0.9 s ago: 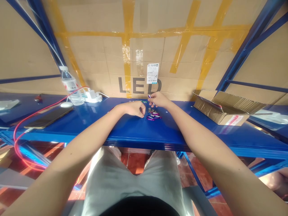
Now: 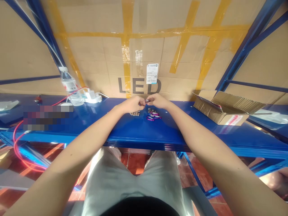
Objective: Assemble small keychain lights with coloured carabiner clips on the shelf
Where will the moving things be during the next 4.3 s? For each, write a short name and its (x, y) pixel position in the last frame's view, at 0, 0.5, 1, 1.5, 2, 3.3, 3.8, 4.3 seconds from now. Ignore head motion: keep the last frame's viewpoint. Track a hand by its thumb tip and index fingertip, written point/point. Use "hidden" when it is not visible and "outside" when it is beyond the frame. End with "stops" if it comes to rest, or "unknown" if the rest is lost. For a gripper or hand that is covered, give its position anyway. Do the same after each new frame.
left hand: (143, 108)/(145, 108) (144, 100)/(146, 102) (145, 101)/(149, 101) (144, 101)/(147, 101) (143, 100)/(147, 101) (138, 110)/(137, 113) stops
right hand: (147, 105)/(145, 104) (144, 105)/(144, 104) (145, 104)/(142, 101) (146, 104)/(143, 101) (146, 104)/(144, 102) (141, 109)/(141, 107) (144, 111)/(140, 109) (144, 111)/(140, 109)

